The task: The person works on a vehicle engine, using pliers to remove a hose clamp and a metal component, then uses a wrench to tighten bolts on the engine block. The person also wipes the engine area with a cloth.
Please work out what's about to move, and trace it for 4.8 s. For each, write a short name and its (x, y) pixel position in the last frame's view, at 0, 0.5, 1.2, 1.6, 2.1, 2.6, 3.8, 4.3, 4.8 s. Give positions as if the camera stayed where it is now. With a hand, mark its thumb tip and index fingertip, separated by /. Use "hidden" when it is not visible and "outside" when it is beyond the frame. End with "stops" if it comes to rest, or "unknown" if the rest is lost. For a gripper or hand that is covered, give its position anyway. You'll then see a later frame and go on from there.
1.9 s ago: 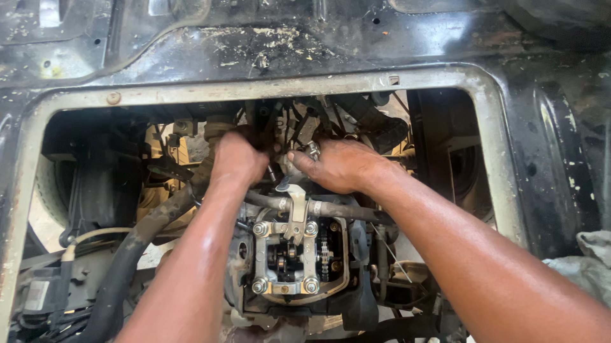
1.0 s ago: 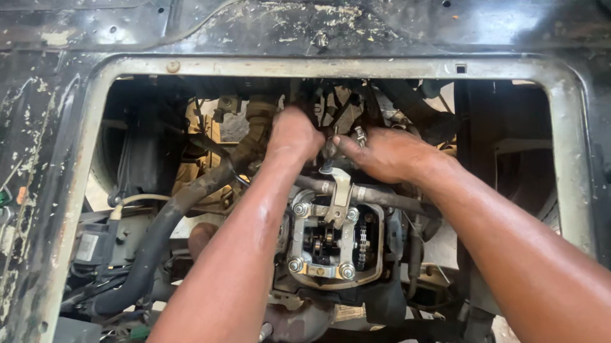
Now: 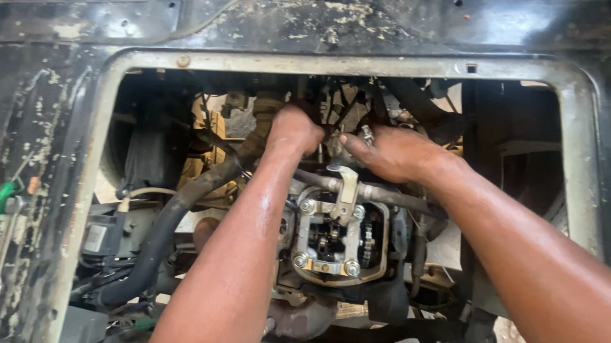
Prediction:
silver metal intake manifold: (346, 143) (345, 146) (348, 144) (343, 136) (355, 129) (352, 127) (338, 117) (284, 158) (283, 146)
left hand: (320, 131)/(307, 125) (324, 137)/(304, 130) (297, 122)/(298, 114) (315, 137)/(311, 119) (313, 154)/(329, 141) (321, 141)/(320, 132) (301, 124)/(303, 104) (249, 156)/(255, 170) (247, 144)/(257, 141)
right hand: (342, 138)/(382, 140) (342, 137)/(375, 140) (338, 148)/(385, 136) (345, 132)/(390, 141) (354, 122)/(397, 147) (345, 123)/(396, 139) (335, 114)/(394, 102) (270, 210)/(308, 160) (281, 183)/(308, 135)

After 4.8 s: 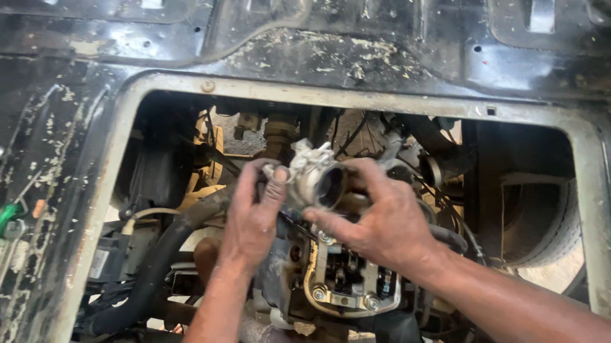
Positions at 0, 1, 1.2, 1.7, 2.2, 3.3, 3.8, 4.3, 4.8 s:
silver metal intake manifold: (313, 179) (326, 180) (332, 177) (336, 174) (334, 172) (325, 168) (308, 167) (299, 168) (311, 167)
left hand: (278, 176)/(281, 172) (285, 177)/(288, 180) (292, 180)/(294, 188) (294, 182)/(299, 192) (298, 179)/(299, 186) (351, 220)/(294, 160) (348, 201)/(282, 142) (299, 168)/(298, 156) (306, 163)/(302, 155)
right hand: (315, 217)/(337, 169) (335, 208)/(351, 155) (348, 206)/(357, 154) (352, 194)/(363, 148) (352, 196)/(361, 149) (330, 186)/(356, 147) (375, 193)/(338, 155) (347, 201)/(344, 185) (337, 201)/(329, 177)

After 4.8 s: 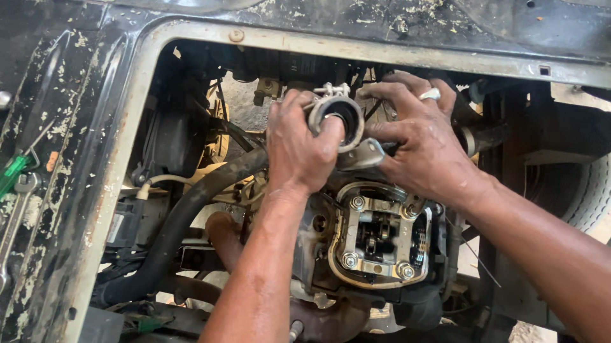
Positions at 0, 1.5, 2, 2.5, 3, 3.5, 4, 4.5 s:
silver metal intake manifold: (337, 124) (319, 136) (322, 127) (327, 115) (334, 99) (331, 104) (330, 107) (335, 111)
long metal bolt: hidden (372, 84) (371, 90) (393, 83) outside outside stops
left hand: (331, 120)/(323, 115) (292, 137)/(270, 123) (348, 132)/(341, 82) (380, 109)/(373, 73) (293, 95)/(300, 52) (311, 93)/(325, 89) (343, 96)/(317, 79) (341, 137)/(334, 103)
right hand: (360, 162)/(353, 137) (399, 97)/(388, 118) (387, 120)/(374, 116) (419, 93)/(415, 83) outside (579, 238)/(558, 204) outside outside

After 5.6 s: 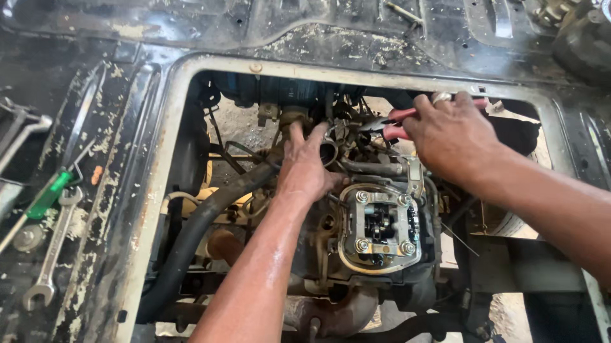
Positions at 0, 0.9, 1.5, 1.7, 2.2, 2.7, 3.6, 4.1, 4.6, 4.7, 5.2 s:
red-handled pliers: (396, 125) (392, 124) (326, 170) (329, 159) (510, 164) (493, 156) (448, 170) (318, 130) (341, 141) (353, 151) (336, 177)
short metal bolt: hidden hidden hidden hidden (333, 96) (410, 43) stops
left hand: (339, 182)/(326, 122) (344, 178)/(318, 118) (273, 98)/(306, 88) (271, 94)/(308, 94) (341, 99)/(337, 82) (414, 79)/(387, 97) (464, 239)/(410, 157) (325, 177)/(314, 149) (342, 200)/(322, 153) (345, 212)/(339, 155) (334, 208)/(313, 200)
right hand: (420, 136)/(414, 121) (422, 157)/(431, 141) (365, 213)/(326, 187) (396, 205)/(310, 177) (497, 205)/(506, 169) (479, 192)/(496, 161) (434, 210)/(424, 173) (355, 121)/(355, 141) (362, 164)/(356, 155) (351, 153)/(347, 148) (338, 153)/(339, 144)

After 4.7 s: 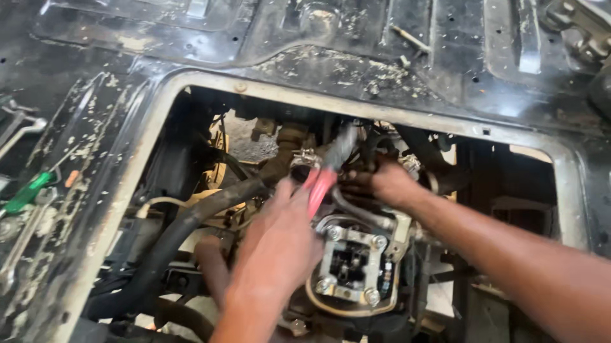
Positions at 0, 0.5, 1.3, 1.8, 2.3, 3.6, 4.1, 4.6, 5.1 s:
red-handled pliers: (325, 177) (308, 201) (309, 194) (310, 194) (312, 190) (315, 172) (317, 167) (314, 167) (309, 170)
left hand: (308, 242)/(316, 179) (307, 234)/(289, 221) (292, 221)/(284, 213) (293, 223)/(286, 220) (298, 219)/(285, 207) (283, 191)/(270, 192) (286, 172)/(277, 172) (287, 173)/(274, 171) (283, 174)/(269, 175)
right hand: (351, 174)/(350, 168) (337, 173)/(342, 163) stops

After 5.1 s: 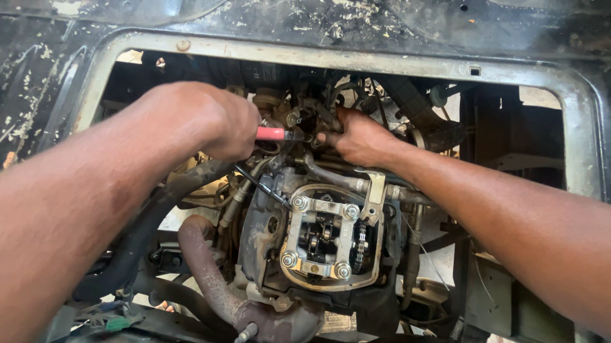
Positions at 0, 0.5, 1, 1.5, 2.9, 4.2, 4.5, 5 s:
silver metal intake manifold: (271, 143) (271, 143) (271, 143) (263, 105) (300, 123) (305, 128) (295, 122) (266, 118)
red-handled pliers: (270, 134) (285, 153) (387, 170) (443, 162) (380, 90) (364, 100) (360, 109) (341, 118)
left hand: (236, 141)/(225, 143) (293, 189)/(274, 178) (277, 173)/(299, 176) (285, 128)/(248, 92) (304, 157)/(283, 87) (308, 166)/(285, 93) (303, 154)/(282, 95) (288, 135)/(260, 97)
right hand: (320, 138)/(325, 123) (316, 134)/(339, 128) (366, 165)/(359, 167) (451, 219)/(456, 195) (469, 77)/(397, 72) (430, 87)/(388, 83) (414, 105)/(379, 79) (347, 141)/(379, 92)

